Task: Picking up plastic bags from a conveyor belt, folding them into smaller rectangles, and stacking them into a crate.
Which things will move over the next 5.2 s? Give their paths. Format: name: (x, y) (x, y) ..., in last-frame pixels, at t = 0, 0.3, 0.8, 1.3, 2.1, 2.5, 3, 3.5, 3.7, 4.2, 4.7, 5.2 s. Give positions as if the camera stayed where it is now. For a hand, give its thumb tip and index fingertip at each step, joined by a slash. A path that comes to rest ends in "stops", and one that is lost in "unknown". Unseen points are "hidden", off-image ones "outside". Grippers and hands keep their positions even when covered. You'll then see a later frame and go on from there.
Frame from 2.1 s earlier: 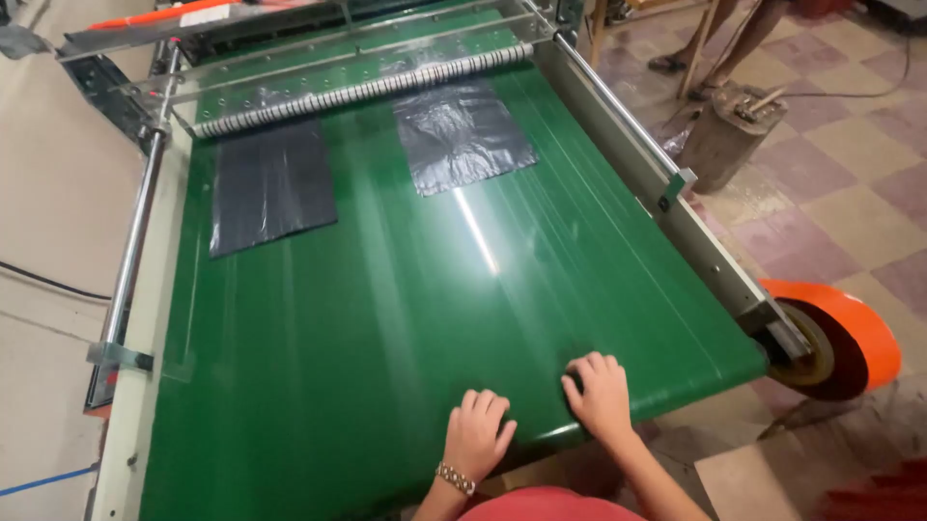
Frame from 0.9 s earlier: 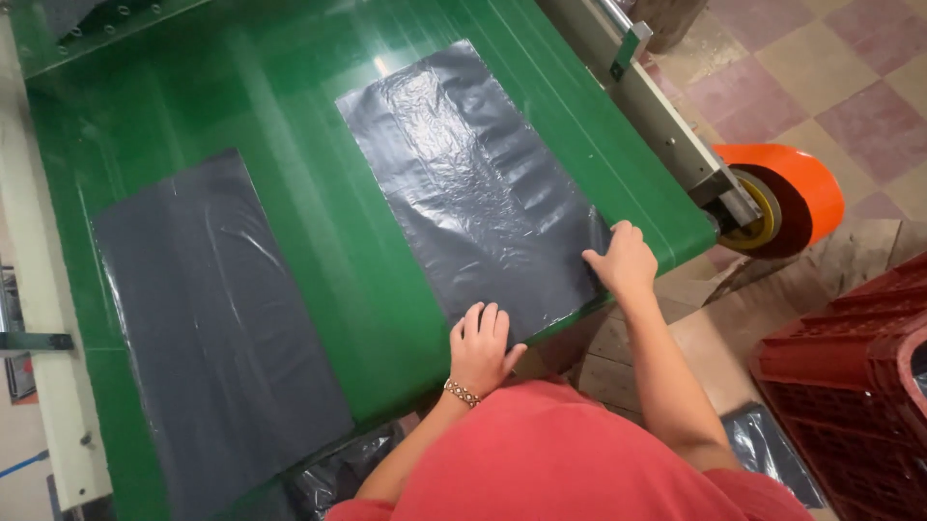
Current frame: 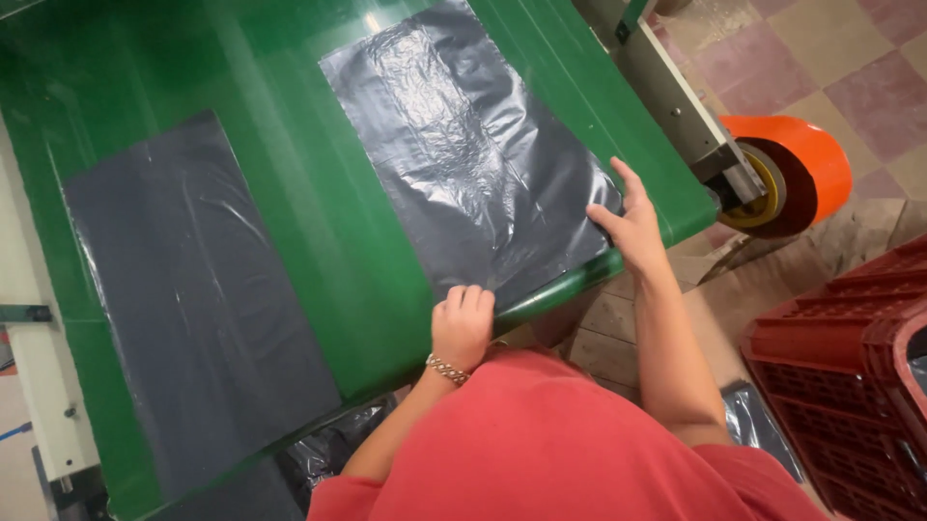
dark grey plastic bag: (471, 159) (470, 205) (470, 191) (476, 183) (465, 203) (473, 203) (477, 213) (498, 219) (500, 229) (526, 216) stops
left hand: (491, 303)/(486, 304) (445, 353)/(441, 342) (383, 142)/(377, 142) (394, 138)/(376, 146) (342, 195)/(400, 188) (414, 215)/(379, 189) (459, 255)/(422, 204) (478, 291)/(473, 287) (472, 191)/(483, 231) (489, 198)/(469, 205) (396, 365)/(343, 324) (270, 438)/(230, 413)
right hand: (596, 207)/(620, 156) (626, 288)/(601, 249) (530, 129)/(545, 126) (509, 122)/(519, 78) (535, 212)/(530, 207) (530, 233)/(529, 212) (509, 220)/(527, 167) (473, 294)/(458, 271) (497, 280)/(486, 279) (561, 250)/(549, 247) (427, 328)/(410, 309) (327, 426)/(273, 388)

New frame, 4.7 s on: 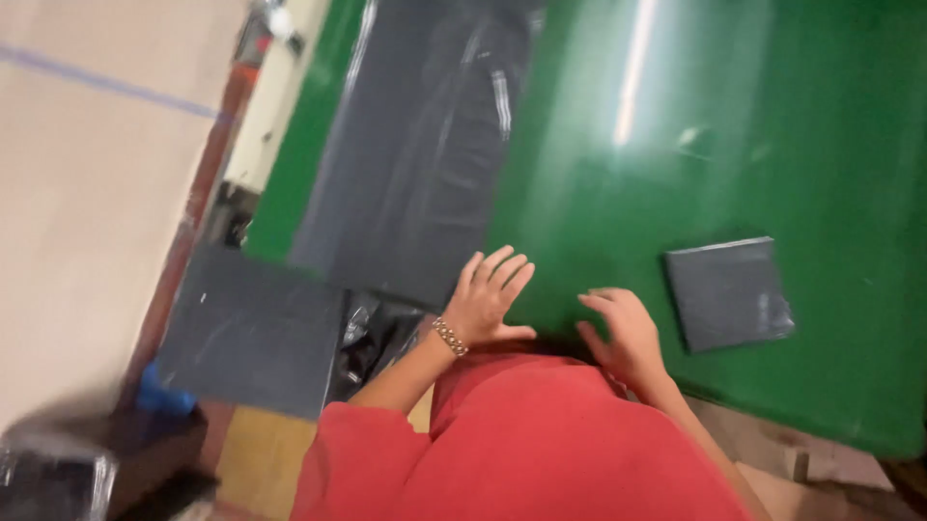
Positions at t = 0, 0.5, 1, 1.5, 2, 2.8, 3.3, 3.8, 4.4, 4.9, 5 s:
dark grey plastic bag: (423, 145) (427, 146) (416, 103) (462, 70) (466, 75) (438, 76) (432, 74) (432, 85) (440, 76) (427, 170) (444, 159)
left hand: (540, 335)/(531, 266) (380, 292)/(371, 248) (350, 252)/(346, 231) outside outside outside/(383, 8) (419, 50)/(401, 7) (383, 113)/(375, 51) (369, 95)/(362, 98) (428, 128)/(420, 166) (421, 109)/(419, 165)
right hand: (580, 325)/(584, 298) (435, 326)/(423, 262) (453, 225)/(448, 212) (527, 1)/(532, 7) (524, 4)/outside (488, 80)/(482, 62) (424, 67)/(432, 32) (470, 86)/(505, 42) (400, 135)/(396, 84) (425, 214)/(413, 204) (451, 217)/(446, 218)

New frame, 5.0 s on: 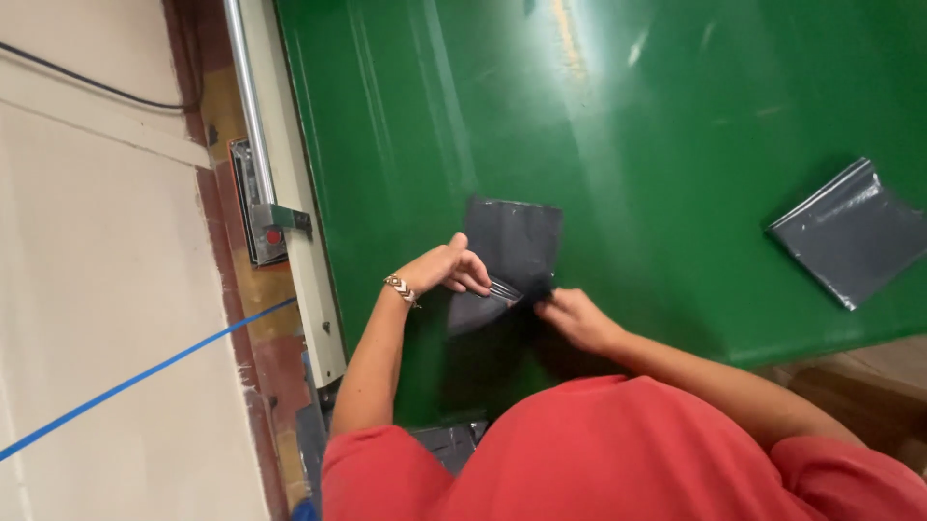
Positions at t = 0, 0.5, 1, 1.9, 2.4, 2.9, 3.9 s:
dark grey plastic bag: (850, 233) (850, 233) (850, 233) hidden hidden outside hidden
dark grey plastic bag: (504, 260) (526, 244) (640, 268) outside outside outside outside
left hand: (465, 233)/(487, 281) (477, 238)/(463, 245) (555, 258)/(543, 254) (831, 193)/(810, 193) (831, 201)/(819, 188) outside outside
right hand: (540, 310)/(535, 312) (535, 251)/(531, 246) (581, 264)/(583, 244) (882, 269)/outside (819, 263)/(863, 223) outside outside

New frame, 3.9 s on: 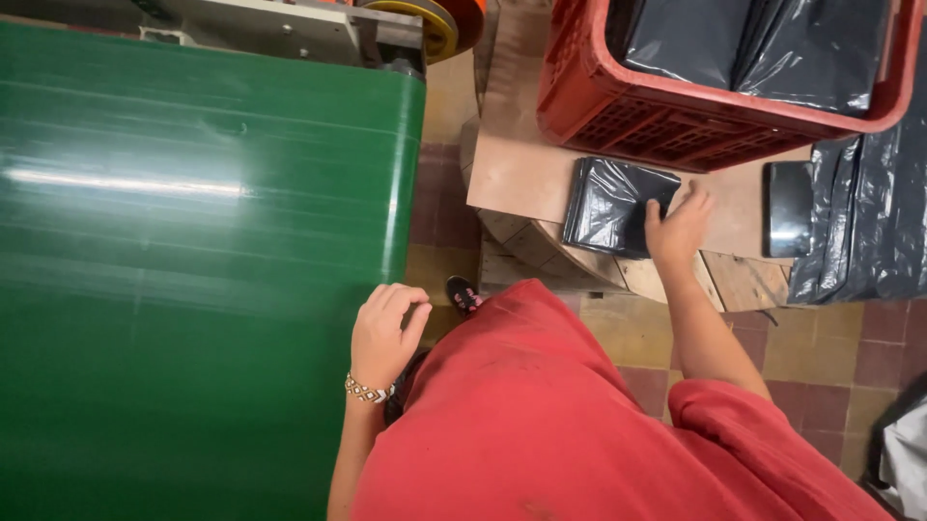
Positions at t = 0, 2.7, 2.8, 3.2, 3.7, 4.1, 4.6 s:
dark grey plastic bag: (623, 207) (613, 188) stops
dark grey plastic bag: hidden (61, 406) (61, 406) (155, 279) (149, 285) (124, 348) (217, 292)
left hand: (428, 303)/(426, 303) (391, 361)/(357, 351) (377, 360)/(352, 355) (373, 366)/(348, 351) (374, 348)/(323, 346) (286, 455)/(279, 445) (105, 362)/(109, 369)

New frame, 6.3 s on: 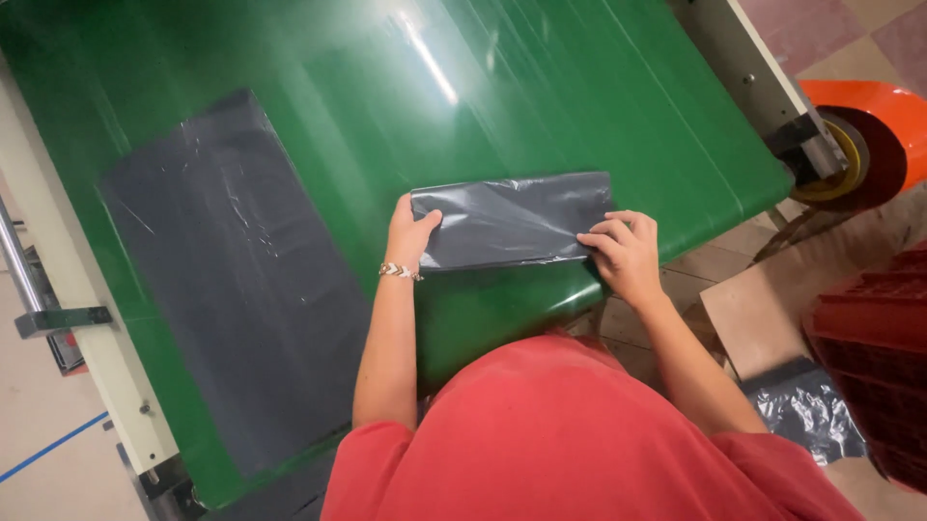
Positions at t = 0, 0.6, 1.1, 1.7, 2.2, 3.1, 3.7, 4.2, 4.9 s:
dark grey plastic bag: (511, 221) (507, 225) (509, 223) (531, 235) stops
dark grey plastic bag: (239, 282) (239, 282) (239, 282) (239, 282) (239, 282) (256, 301) (254, 297) (253, 307) (314, 255)
left hand: (437, 214)/(419, 195) (511, 238)/(491, 192) (453, 270)/(445, 272) (494, 228)/(479, 231) (481, 314)/(447, 278) (365, 382)/(350, 378) (253, 452)/(246, 439) (246, 482)/(241, 476) (207, 284)/(198, 289)
right hand: (595, 245)/(583, 242) (481, 241)/(498, 187) (479, 290)/(474, 240) (559, 248)/(555, 254) (530, 302)/(528, 289) (356, 378)/(347, 358) (335, 354)/(317, 367) (396, 361)/(386, 361) (328, 199)/(330, 194)

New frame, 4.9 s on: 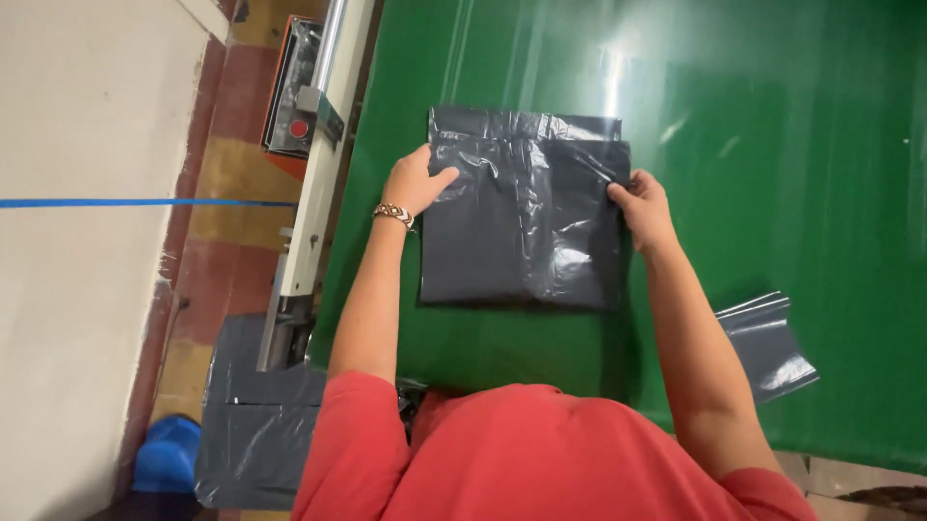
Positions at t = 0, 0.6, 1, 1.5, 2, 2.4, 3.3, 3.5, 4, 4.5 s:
dark grey plastic bag: (765, 347) (765, 347) (765, 347) (765, 347) (765, 347) (765, 347) (765, 347) (765, 347) (765, 347) (791, 378)
dark grey plastic bag: (524, 210) (528, 196) (523, 196) (525, 232) (529, 242) (524, 239) (580, 269) (586, 265) (734, 325) (795, 361)
left hand: (455, 174)/(437, 169) (474, 166)/(446, 132) (564, 251)/(547, 196) (396, 178)/(446, 184) (516, 206)/(509, 168) (484, 290)/(469, 225) (542, 237)/(520, 238) (557, 229)/(538, 229) (716, 305)/(694, 287) (764, 304)/(744, 295)
right hand: (607, 185)/(614, 182) (600, 145)/(631, 115) (583, 144)/(595, 130) (604, 262)/(594, 258) (541, 222)/(541, 195) (569, 229)/(596, 186) (581, 281)/(574, 273) (592, 278)/(585, 268) (705, 342)/(725, 328) (781, 374)/(847, 378)

